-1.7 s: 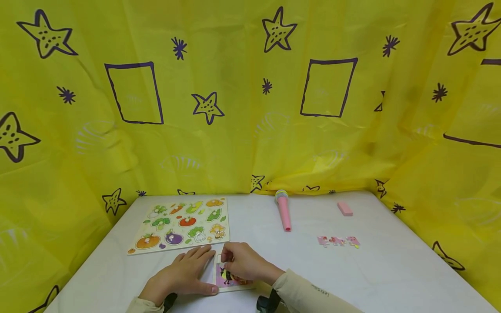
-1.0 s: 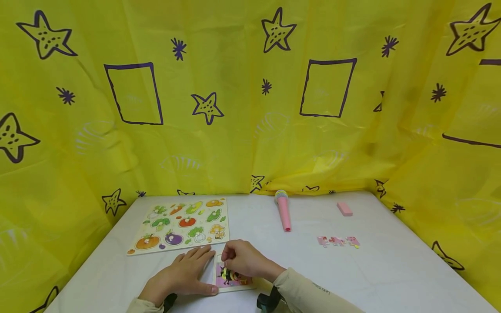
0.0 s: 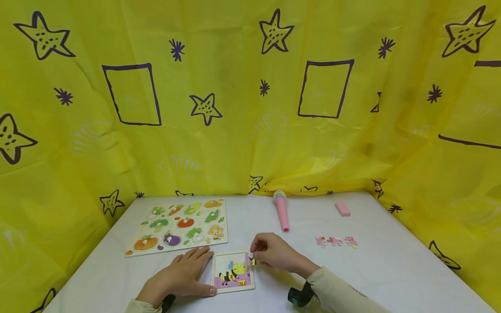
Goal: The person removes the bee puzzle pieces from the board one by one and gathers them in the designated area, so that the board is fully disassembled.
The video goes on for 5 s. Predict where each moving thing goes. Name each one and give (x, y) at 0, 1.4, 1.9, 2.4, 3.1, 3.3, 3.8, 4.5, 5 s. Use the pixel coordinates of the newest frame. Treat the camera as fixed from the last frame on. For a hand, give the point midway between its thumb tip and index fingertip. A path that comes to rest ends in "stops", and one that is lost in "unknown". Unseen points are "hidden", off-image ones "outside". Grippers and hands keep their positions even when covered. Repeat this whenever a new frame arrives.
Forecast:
pink puzzle piece with bee tail: (251, 260) (328, 253) stops
right hand: (256, 256) (334, 251) (334, 251) (333, 252) (331, 252) (326, 250) (299, 250) (246, 259) (233, 271)

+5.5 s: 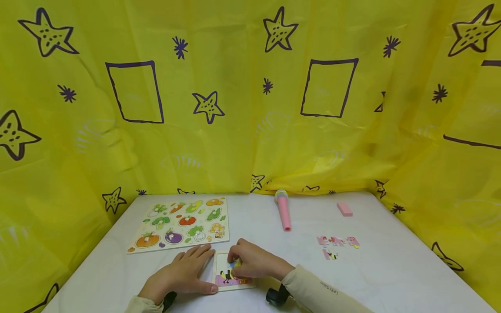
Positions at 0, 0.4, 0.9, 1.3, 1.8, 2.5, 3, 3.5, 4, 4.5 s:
puzzle piece with blue wings and stripes: (233, 267) (233, 267) (233, 267) (233, 267) (233, 267) (233, 267) (234, 267) (234, 265) (237, 264) (250, 262)
right hand: (234, 272) (234, 272) (234, 272) (234, 271) (233, 270) (234, 272) (236, 264) (237, 260) (239, 260) (254, 257)

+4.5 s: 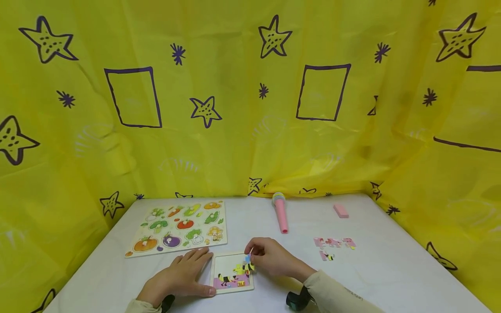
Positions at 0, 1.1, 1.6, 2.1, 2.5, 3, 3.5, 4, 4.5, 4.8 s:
puzzle piece with blue wings and stripes: (248, 263) (325, 241) (336, 242) (338, 246) (339, 250) stops
right hand: (251, 259) (328, 236) (339, 237) (341, 241) (341, 244) (341, 246) stops

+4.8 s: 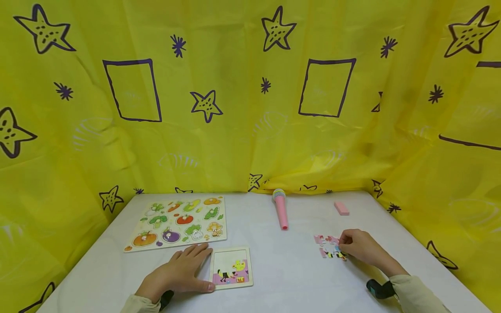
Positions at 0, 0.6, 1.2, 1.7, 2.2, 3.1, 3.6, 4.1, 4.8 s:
right hand: (343, 248) (341, 246) (327, 239) (294, 243) (255, 253) (241, 269) (241, 269) (240, 267) (243, 262)

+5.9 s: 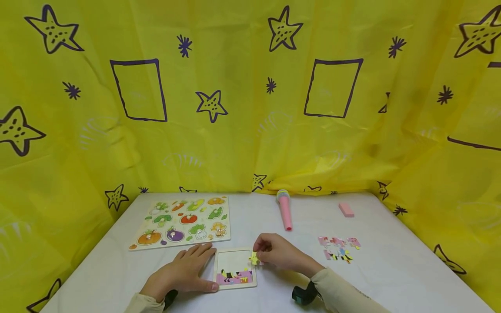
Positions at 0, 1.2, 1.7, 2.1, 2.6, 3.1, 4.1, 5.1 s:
puzzle piece with yellow bee face: (255, 258) (353, 248) (363, 253) stops
right hand: (259, 256) (358, 243) (366, 249) (362, 250) (365, 252) (366, 253) (356, 244) (294, 249)

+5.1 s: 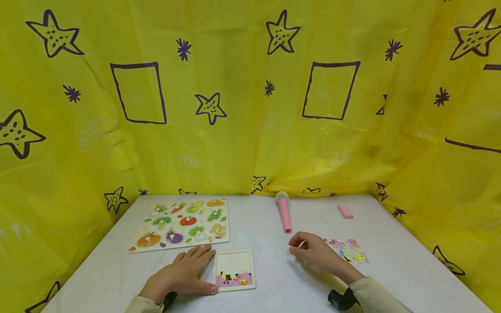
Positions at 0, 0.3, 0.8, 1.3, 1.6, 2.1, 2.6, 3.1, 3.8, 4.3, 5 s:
right hand: (293, 251) (270, 256) (238, 267) (225, 274) (225, 279) (226, 280) (226, 279) (226, 278) (225, 278) (223, 275) (225, 272)

